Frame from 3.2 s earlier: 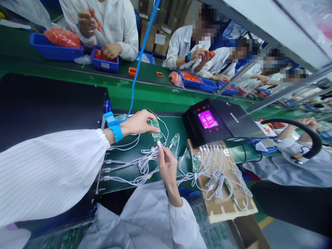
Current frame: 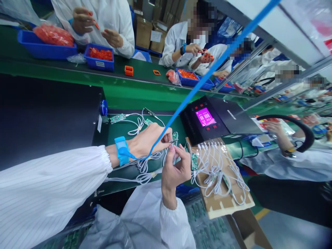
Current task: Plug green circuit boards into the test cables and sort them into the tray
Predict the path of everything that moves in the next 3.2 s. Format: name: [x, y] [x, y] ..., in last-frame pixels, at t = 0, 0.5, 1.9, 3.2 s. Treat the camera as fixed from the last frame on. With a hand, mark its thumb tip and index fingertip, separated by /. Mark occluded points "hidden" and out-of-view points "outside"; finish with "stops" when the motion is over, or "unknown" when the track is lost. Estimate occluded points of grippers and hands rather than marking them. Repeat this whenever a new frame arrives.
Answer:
green circuit board: [171, 143] [171, 143] hidden [149, 143]
left hand: [167, 143]/[168, 144] [166, 142]/[167, 143] [165, 142]/[161, 148] [117, 94]/[117, 94]
right hand: [172, 149]/[172, 147] [172, 147]/[171, 147] [172, 146]/[171, 145] [118, 205]/[109, 200]

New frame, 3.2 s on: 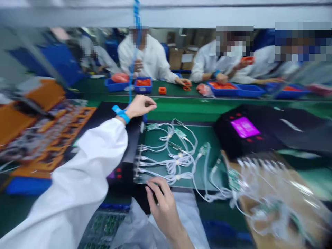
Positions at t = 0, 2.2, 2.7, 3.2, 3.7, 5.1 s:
green circuit board: [204, 149] [204, 149] [206, 147] [214, 147] [232, 144] [210, 136]
green circuit board: [217, 164] [217, 164] [217, 164] [217, 164] [217, 164] [221, 155]
left hand: [154, 108]/[154, 108] [149, 113]/[145, 120] [223, 156]/[222, 158] [238, 142]/[225, 145] [274, 140]/[252, 148] [228, 135]/[225, 139]
right hand: [150, 187]/[145, 179] [171, 226]/[167, 227] [215, 154]/[214, 150] [242, 147]/[233, 145] [292, 154]/[267, 150] [224, 155]/[222, 154]

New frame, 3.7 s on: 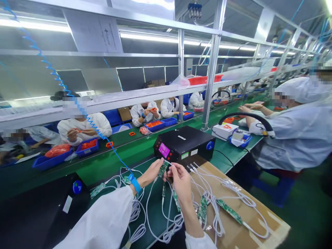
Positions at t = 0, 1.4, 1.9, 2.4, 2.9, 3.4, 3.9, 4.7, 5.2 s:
green circuit board: [163, 169] [156, 168] hidden hidden hidden hidden hidden hidden hidden
green circuit board: [176, 201] hidden hidden hidden hidden hidden [177, 202] [179, 183] [178, 183]
left hand: [165, 158]/[166, 167] [157, 163]/[159, 167] unknown
right hand: [172, 163]/[170, 165] [164, 182]/[165, 180] [170, 180]/[168, 179] [169, 179]/[166, 181] [163, 189]/[163, 190] [163, 198]/[166, 193] [178, 190]/[176, 193] [182, 178]/[185, 190] [182, 181]/[185, 192]

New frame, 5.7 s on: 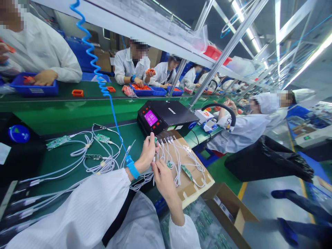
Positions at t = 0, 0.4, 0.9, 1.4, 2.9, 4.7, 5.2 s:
green circuit board: [155, 140] [148, 139] [148, 141] [154, 143] hidden hidden hidden
green circuit board: [170, 165] [170, 165] [170, 165] [169, 171] [170, 149] hidden hidden
green circuit board: [187, 172] [187, 172] [187, 172] [187, 172] [187, 172] [180, 154] [174, 151]
white test cable: [196, 161] [196, 161] [196, 161] [196, 161] [196, 161] [189, 173] [189, 171]
left hand: [153, 130]/[155, 140] [144, 128]/[149, 135] [147, 129]/[151, 135] [160, 135]/[158, 137] [170, 139]/[169, 147] [188, 147]/[185, 154] [182, 143]/[179, 150]
right hand: [152, 163]/[153, 172] [153, 161]/[152, 169] [147, 162]/[151, 154] [172, 166]/[176, 164] [164, 170]/[162, 177] [189, 149]/[188, 157] [196, 151]/[191, 160]

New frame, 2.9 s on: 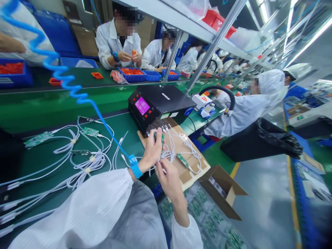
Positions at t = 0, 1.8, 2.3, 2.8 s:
green circuit board: [183, 160] [176, 142] [169, 140] [164, 136]
white test cable: [193, 150] [184, 162] [184, 161] [180, 152]
left hand: [163, 128]/[163, 137] [183, 135]/[180, 143] [177, 132]/[174, 139] [166, 122]/[168, 129]
right hand: [157, 162]/[156, 169] [184, 138]/[184, 146] [192, 139]/[187, 149] [172, 167]/[174, 174]

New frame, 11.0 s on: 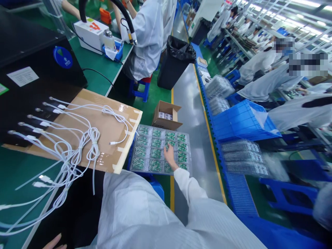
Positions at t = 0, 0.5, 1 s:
right hand: [163, 145]/[164, 144] [105, 194]/[110, 173] [95, 187]/[99, 170]

